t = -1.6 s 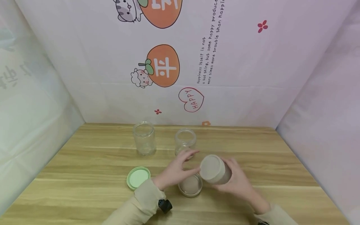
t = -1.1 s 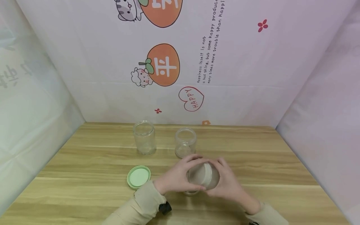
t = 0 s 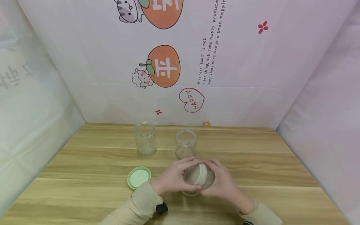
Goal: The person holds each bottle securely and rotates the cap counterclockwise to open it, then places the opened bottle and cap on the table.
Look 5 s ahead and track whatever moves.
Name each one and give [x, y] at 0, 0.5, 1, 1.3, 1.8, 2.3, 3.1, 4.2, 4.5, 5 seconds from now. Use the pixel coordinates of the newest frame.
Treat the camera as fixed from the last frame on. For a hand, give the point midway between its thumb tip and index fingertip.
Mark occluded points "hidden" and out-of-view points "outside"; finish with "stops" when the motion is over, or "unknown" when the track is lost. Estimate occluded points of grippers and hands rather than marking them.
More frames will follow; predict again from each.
left hand: [206, 175] [204, 168] [202, 163] [203, 164] [204, 180] [200, 180] [200, 179] [201, 174] stops

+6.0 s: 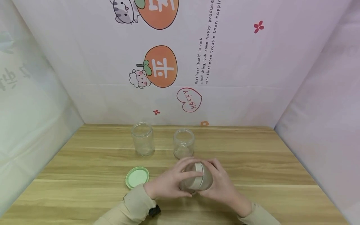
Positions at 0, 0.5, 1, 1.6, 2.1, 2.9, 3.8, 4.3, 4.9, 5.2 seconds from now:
clear plastic jar: [206, 177] [206, 178] [205, 177] [203, 173] [214, 162] [261, 149] [268, 153] [266, 154] [264, 156] [262, 156]
beige screw lid: [193, 176] [193, 177] [191, 176] [187, 172] [190, 168] [228, 173] [239, 185] [238, 182] [236, 182] [235, 183]
left hand: [201, 186] [201, 184] [200, 179] [195, 171] [194, 166] [230, 171] [244, 182] [244, 180] [240, 180] [238, 182]
right hand: [201, 176] [202, 178] [201, 177] [202, 174] [216, 163] [261, 149] [268, 153] [267, 154] [265, 156] [264, 156]

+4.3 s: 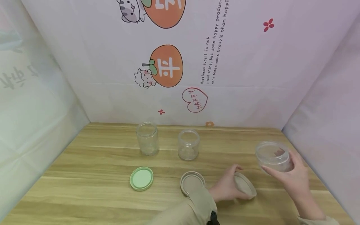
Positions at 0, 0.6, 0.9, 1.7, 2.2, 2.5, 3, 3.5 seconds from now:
clear plastic jar: [274, 157] [272, 159] [270, 159] [263, 158] [246, 156] [234, 153] [228, 151] [223, 151]
left hand: [251, 183] [246, 183] [244, 185] [238, 177] [220, 176] [204, 176] [180, 175] [166, 174]
right hand: [275, 158] [273, 159] [272, 159] [265, 158] [249, 154] [238, 149] [232, 148] [228, 148]

